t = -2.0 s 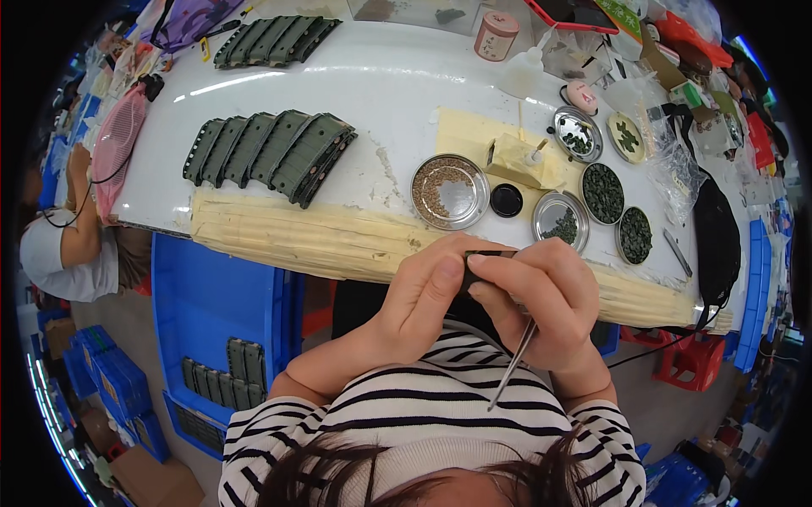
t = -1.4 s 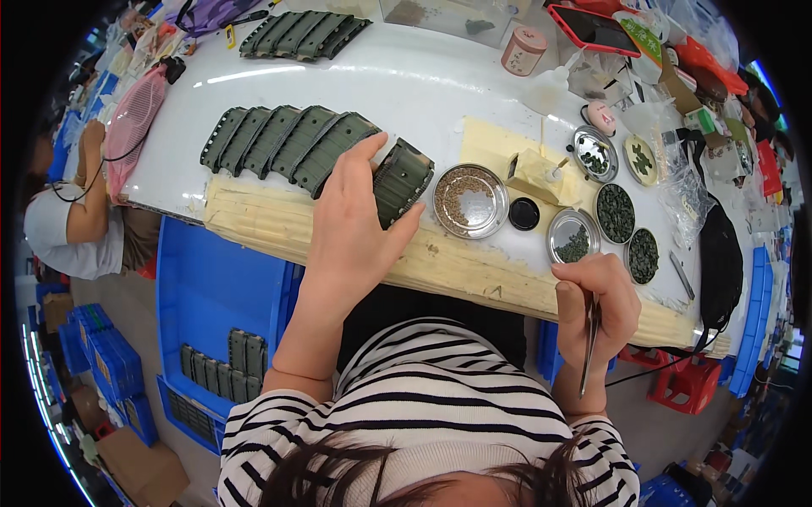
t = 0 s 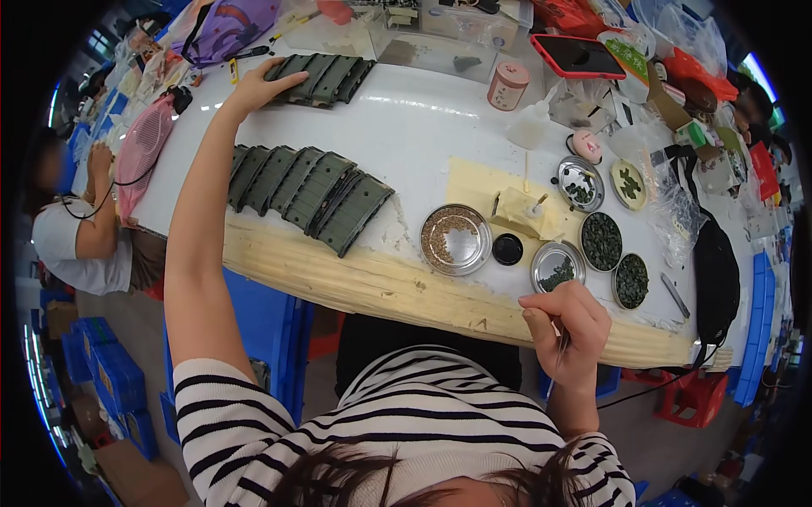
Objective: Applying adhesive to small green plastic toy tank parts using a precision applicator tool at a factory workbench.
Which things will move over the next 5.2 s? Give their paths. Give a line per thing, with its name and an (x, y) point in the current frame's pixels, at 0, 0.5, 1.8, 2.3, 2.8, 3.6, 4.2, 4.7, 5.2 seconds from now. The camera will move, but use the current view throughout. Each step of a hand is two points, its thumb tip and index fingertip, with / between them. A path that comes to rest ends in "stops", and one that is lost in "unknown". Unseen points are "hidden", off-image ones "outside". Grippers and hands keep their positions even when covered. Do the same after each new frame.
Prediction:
metal tweezers: (561, 340) (559, 349) (645, 322) (674, 249) (675, 261) (657, 359) (511, 351) (493, 362) (612, 311)
stack of green toy tank hull parts: (320, 79) (358, 108) (372, 118) stops
green toy tank hull part: hidden hidden hidden hidden hidden (414, 127) (461, 279) (447, 284) (455, 307)
left hand: (303, 77)/(282, 60) (339, 105)/(319, 74) (485, 58)/(510, 21) (546, 377)/(572, 373) (575, 352)/(596, 337) (406, 149)/(392, 143) (399, 295)/(414, 292) (434, 294)/(460, 231) (462, 305)/(472, 276)
right hand: (524, 308)/(531, 302) (526, 312)/(532, 306) (681, 292)/(628, 294) (696, 221)/(681, 207) (706, 235)/(686, 228) (696, 338)/(643, 333) (482, 318)/(507, 246) (446, 338)/(482, 274) (619, 293)/(590, 270)

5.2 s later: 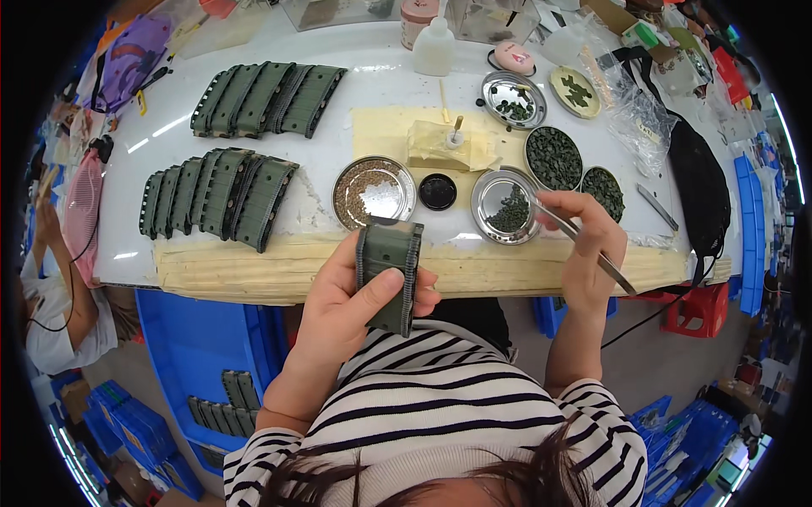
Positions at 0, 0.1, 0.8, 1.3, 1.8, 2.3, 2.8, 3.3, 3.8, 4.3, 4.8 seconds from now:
metal tweezers: (581, 241) (571, 229) (563, 215) (554, 246) (522, 321) (501, 334) (505, 335) (549, 284) (518, 205) (520, 209) (523, 271)
green toy tank hull part: (388, 275) (396, 275) (403, 277) (436, 266) (422, 279) (418, 282) (419, 283) (424, 282) (344, 231) (322, 234) (358, 240)
left hand: (393, 271)/(403, 235) (400, 272)/(409, 235) (405, 268)/(414, 249) (436, 241)/(448, 261) (409, 225)/(430, 258) (408, 229)/(430, 260) (410, 231)/(429, 264) (420, 254)/(439, 232) (341, 263)/(311, 192) (279, 227)/(294, 179) (343, 227)/(337, 190)
right hand: (584, 217)/(545, 196) (538, 209)/(540, 184) (530, 198)/(526, 194) (500, 245)/(485, 242) (454, 313)/(457, 277) (439, 312)/(441, 280) (438, 314)/(443, 282) (482, 275)/(478, 251) (467, 195)/(466, 189) (470, 197)/(467, 193) (466, 266)/(446, 251)

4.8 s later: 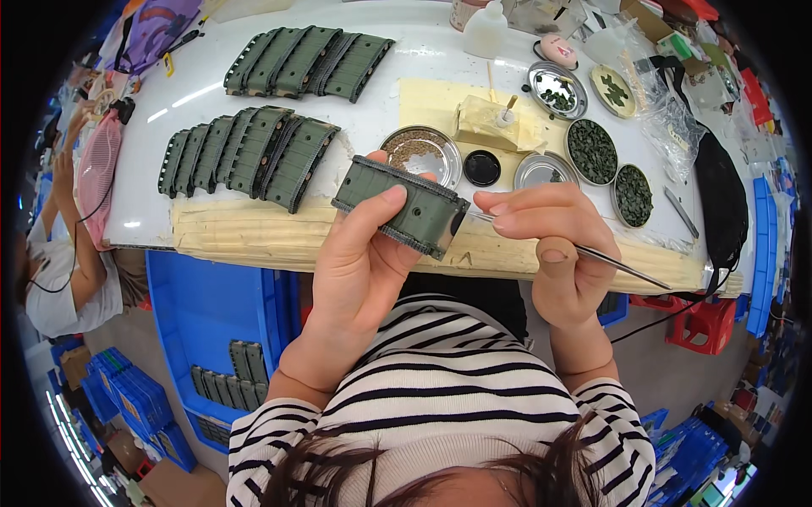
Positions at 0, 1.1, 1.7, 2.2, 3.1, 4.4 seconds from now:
metal tweezers: (574, 248) (560, 246) (555, 259) (556, 260) (559, 286) (557, 292)
left hand: (389, 191)/(382, 155) (394, 190)/(385, 159) (392, 193)/(401, 161) (395, 199)/(399, 164) (392, 201)/(392, 163) (395, 197)/(398, 157)
right hand: (517, 239)/(501, 222) (501, 235)/(491, 220) (497, 242)/(489, 226) (502, 244)/(492, 229) (499, 268)/(495, 247) (492, 307)/(491, 252)

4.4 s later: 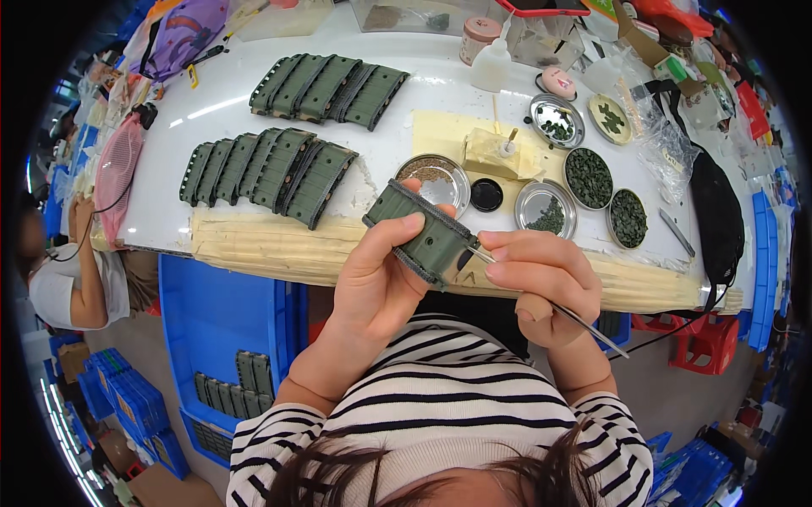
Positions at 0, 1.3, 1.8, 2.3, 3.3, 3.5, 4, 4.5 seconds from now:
metal tweezers: (551, 302) (559, 294) (569, 275) (575, 295) (481, 198) (479, 198) (522, 222) (530, 249)
green toy tank hull part: (422, 233) (420, 239) (420, 229) (393, 179) (345, 218) (341, 217) (400, 219) (439, 229)
left hand: (408, 218)/(411, 182) (406, 223)/(415, 189) (397, 207)/(418, 174) (334, 164)/(391, 163) (338, 212)/(323, 172) (336, 212)/(301, 163) (384, 198)/(406, 215) (422, 190)/(441, 218)
right hand: (492, 316)/(491, 267) (522, 307)/(491, 275) (545, 303)/(509, 252) (548, 316)/(511, 262) (440, 196)/(440, 192) (436, 196)/(439, 194) (467, 219)/(460, 199) (474, 258)/(466, 219)

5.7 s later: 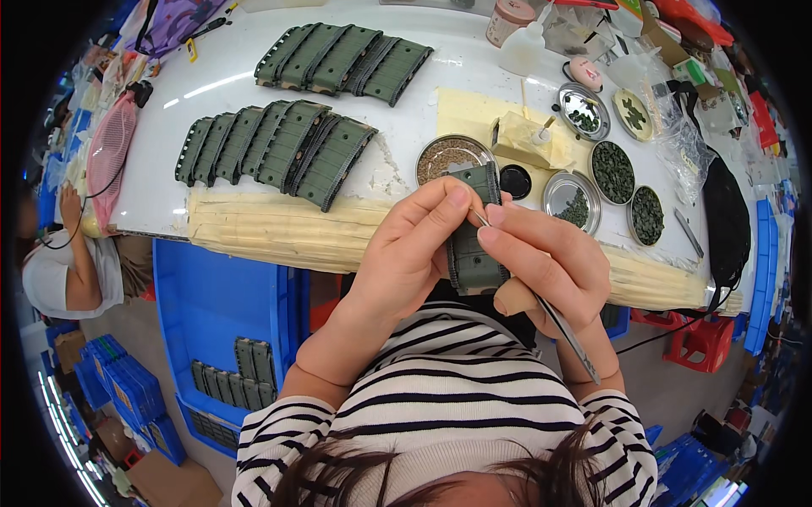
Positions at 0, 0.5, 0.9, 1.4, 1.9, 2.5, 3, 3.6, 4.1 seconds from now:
metal tweezers: (543, 304) (572, 292) (587, 213) (579, 213) (575, 283) (560, 280) (560, 276) (548, 318) (545, 323)
green toy tank hull part: (473, 229) (479, 233) (418, 201) (410, 200) (435, 192) (433, 191) (434, 189) (440, 192) (441, 194)
left hand: (455, 185)/(479, 214) (465, 197)/(490, 196) (412, 204)/(405, 143) (394, 188)/(405, 146) (412, 173)/(433, 152) (410, 173)/(434, 153) (413, 171)/(435, 154) (409, 174)/(436, 146) (418, 178)/(439, 145)
right hand: (485, 297)/(486, 232) (518, 263)/(508, 229) (557, 192)/(544, 190) (542, 193)/(537, 188) (522, 274)/(505, 249) (539, 282)/(497, 240) (512, 256)/(495, 236) (486, 307)/(488, 260) (481, 312)/(488, 262)

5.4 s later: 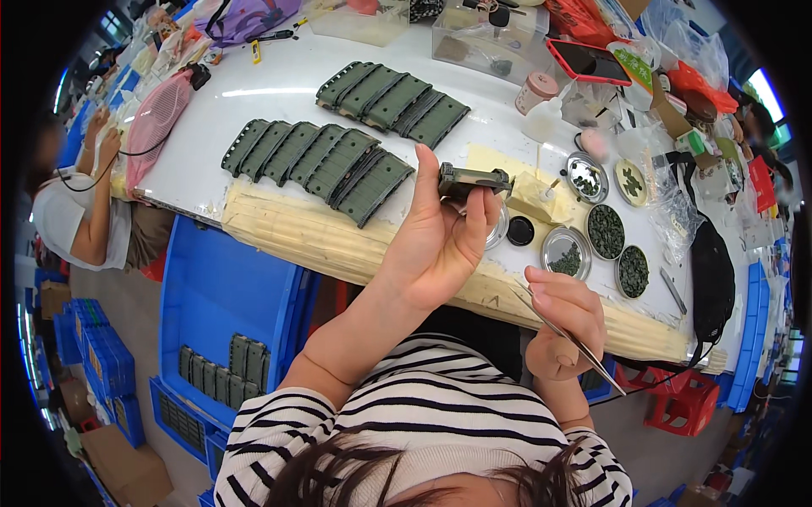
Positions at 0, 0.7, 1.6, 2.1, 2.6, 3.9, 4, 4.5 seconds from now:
metal tweezers: (568, 336) (564, 307) (629, 240) (611, 224) (615, 307) (558, 332) (553, 333) (544, 341)
green toy tank hull part: (475, 181) (487, 260) (488, 288) (486, 289) (488, 278) (486, 289) stops
left hand: (411, 149)/(480, 177) (436, 241)/(438, 194) (486, 295)/(497, 263) (488, 295)/(494, 264) (489, 290)/(495, 250) (476, 304)/(485, 266) (476, 305)/(483, 267) (484, 305)/(485, 266)
right hand: (543, 342)/(536, 297) (486, 321)/(556, 280) (624, 224)/(624, 217) (607, 223)/(610, 216) (572, 271)/(579, 259) (534, 276)/(539, 260) (534, 281)/(539, 261) (528, 285)/(535, 264)

